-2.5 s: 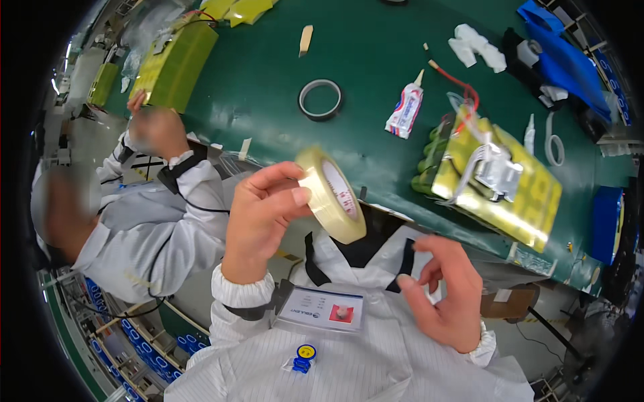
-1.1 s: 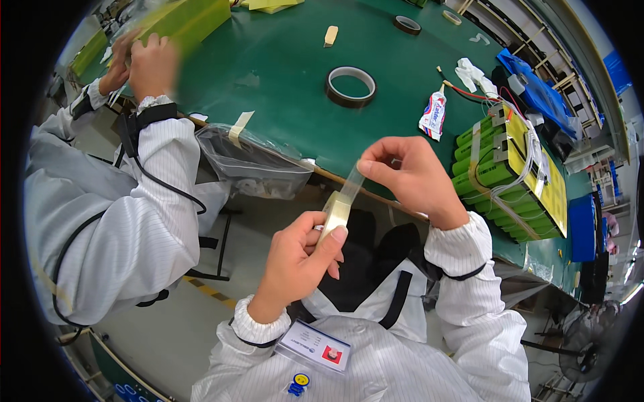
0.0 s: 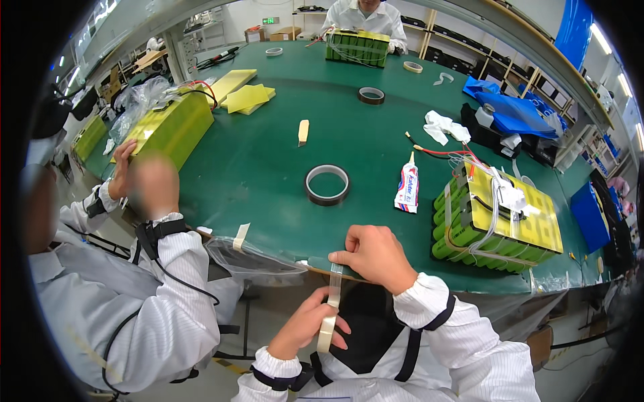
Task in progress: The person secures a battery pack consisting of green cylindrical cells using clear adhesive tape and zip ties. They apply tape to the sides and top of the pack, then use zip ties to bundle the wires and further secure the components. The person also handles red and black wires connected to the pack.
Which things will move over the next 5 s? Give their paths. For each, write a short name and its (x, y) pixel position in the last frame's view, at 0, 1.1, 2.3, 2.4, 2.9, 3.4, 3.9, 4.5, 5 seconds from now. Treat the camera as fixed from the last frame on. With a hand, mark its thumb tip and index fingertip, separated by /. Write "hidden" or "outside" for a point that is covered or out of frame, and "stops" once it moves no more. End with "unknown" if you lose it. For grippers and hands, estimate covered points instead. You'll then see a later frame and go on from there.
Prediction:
pale yellow filament tape roll: (327, 327) (310, 344) (324, 347) stops
small blade with tape-wrapped handle: (303, 133) hidden (357, 292) (352, 298) (339, 299) (332, 301) (336, 302) (339, 304) (366, 311)
left hand: (332, 311)/(338, 291) (315, 319)/(320, 309) (328, 307)/(332, 307) (329, 309)/(332, 308) (328, 313)/(331, 314) (329, 314)/(332, 318) (330, 314)/(333, 319) (329, 314)/(336, 320) (331, 316)/(337, 323)
right hand: (335, 258)/(356, 254) (289, 140)/(296, 130) (361, 304)/(360, 292) (357, 306)/(357, 295) (349, 307)/(350, 302) (344, 309)/(346, 305) (350, 310)/(348, 304) (351, 312)/(350, 306) (373, 318)/(376, 314)

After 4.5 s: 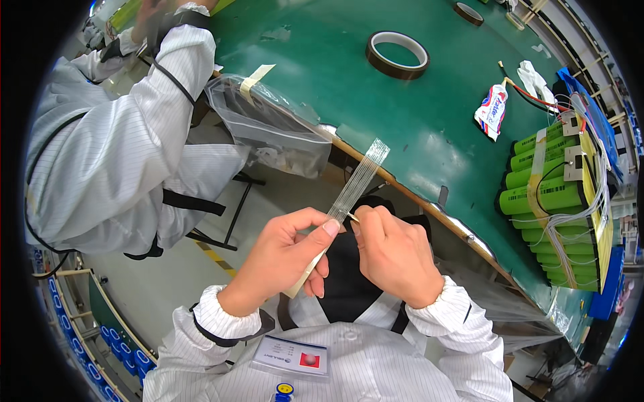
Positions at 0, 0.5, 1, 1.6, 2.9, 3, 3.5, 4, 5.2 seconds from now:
pale yellow filament tape roll: (305, 273) (305, 271) (305, 276) hidden (361, 293) (367, 288) (368, 286) (349, 294) (350, 302)
small blade with tape-wrapped handle: (351, 216) (378, 240) (347, 216) (350, 221) (452, 162) (440, 156) (459, 146) (430, 226) (390, 231)
clear filament tape strip: hidden hidden hidden hidden (410, 215) (410, 204) (408, 203) (410, 197) (416, 198)
right hand: (363, 233)/(365, 224) (383, 253)/(390, 249) (360, 231)/(364, 222) (356, 236)/(363, 230) (427, 182)/(436, 182) (425, 171)/(435, 173) (424, 167)/(462, 163) (431, 241)/(441, 235) (403, 250)/(410, 248)

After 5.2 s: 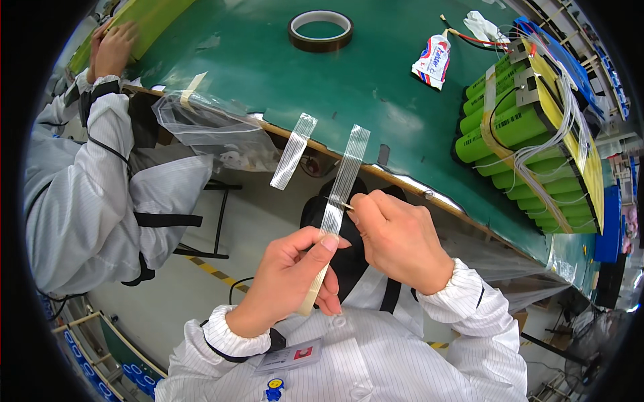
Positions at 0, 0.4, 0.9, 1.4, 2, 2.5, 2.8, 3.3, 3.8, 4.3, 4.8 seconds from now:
pale yellow filament tape roll: (315, 283) (314, 284) (307, 283) (288, 315) (225, 48) (242, 38) (241, 39) (247, 33) (245, 26) stops
small blade with tape-wrapped handle: (345, 205) (345, 206) (344, 208) (362, 240) (419, 165) hidden hidden hidden (327, 20) (331, 16) (331, 16)
clear filament tape strip: (350, 163) (350, 163) (349, 164) (350, 166) (350, 166) (350, 166) (350, 166) (350, 166) (350, 166) (350, 166) (359, 144)
left hand: (331, 236)/(346, 249) (329, 237)/(344, 250) (325, 236)/(339, 250) (307, 291)/(317, 300) (278, 37)/(266, 18) (291, 20)/outside (292, 22)/(266, 5) (295, 11)/(277, 6) (199, 78)/(185, 57) (274, 235)/(271, 213) (302, 180)/(329, 144)

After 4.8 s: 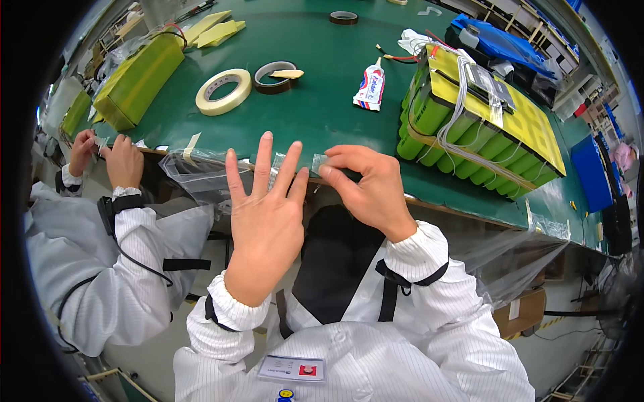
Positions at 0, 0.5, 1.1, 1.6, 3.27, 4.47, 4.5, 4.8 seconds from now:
clear filament tape strip: (320, 166) (367, 145) (457, 301) (474, 259) (514, 73) (453, 167) (449, 159) (444, 145)
left hand: (286, 203)/(301, 173) (286, 202)/(297, 171) (426, 279)/(421, 272) (425, 232)/(429, 215) (398, 139)/(387, 126) (374, 143)/(373, 136) (376, 146)/(376, 138) (415, 147)/(405, 133)
right hand: (327, 172)/(327, 166) (363, 159)/(374, 143) (459, 297)/(496, 279) (470, 273)/(480, 247) (422, 132)/(479, 87) (480, 200)/(485, 188) (475, 196)/(480, 186) (458, 173)/(464, 166)

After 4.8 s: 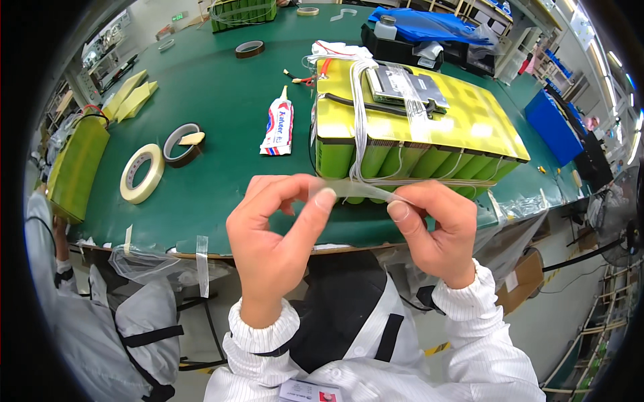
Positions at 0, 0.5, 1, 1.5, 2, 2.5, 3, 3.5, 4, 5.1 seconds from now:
clear filament tape strip: (357, 190) (354, 179) (344, 171) (344, 169) (339, 167) (344, 168) (376, 164) (393, 156) (391, 175) (364, 179)
left hand: (327, 197)/(312, 182) (322, 171)/(310, 167) (313, 167)/(303, 163) (312, 165)/(301, 160) (308, 163)/(298, 159) (311, 158)/(303, 157) (327, 151)/(317, 149) (337, 145)/(332, 142) (320, 178)/(304, 165) (359, 173)/(277, 126)
right hand: (390, 208)/(395, 198) (384, 198)/(393, 194) (383, 179)/(391, 182) (383, 174)/(394, 182) (381, 171)/(393, 185) (384, 171)/(394, 183) (401, 173)/(414, 184) (413, 169)/(427, 187) (404, 175)/(414, 188) (393, 185)/(404, 177)

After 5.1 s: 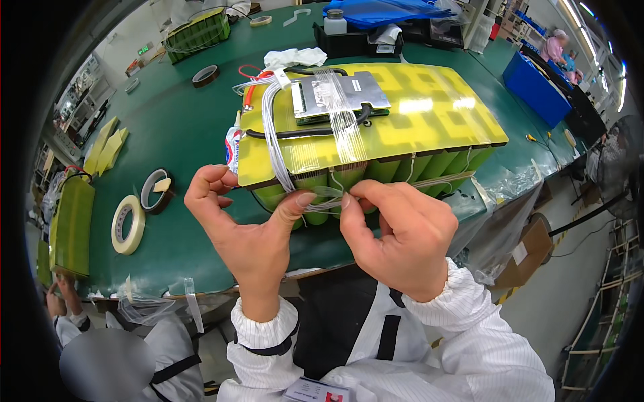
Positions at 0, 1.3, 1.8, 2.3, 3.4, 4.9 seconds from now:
clear filament tape strip: (322, 198) (307, 192) (305, 187) (303, 185) (300, 190) (300, 190)
left hand: (313, 194)/(222, 165) (304, 186)/(228, 129) (307, 188)/(260, 130) (296, 183)/(226, 113) (268, 226)/(219, 192) (314, 196)/(211, 156)
right hand: (351, 201)/(359, 191) (355, 218)/(361, 213) (370, 261)/(373, 262) (365, 263)/(370, 261) (339, 216)/(378, 167) (393, 250)/(402, 244)

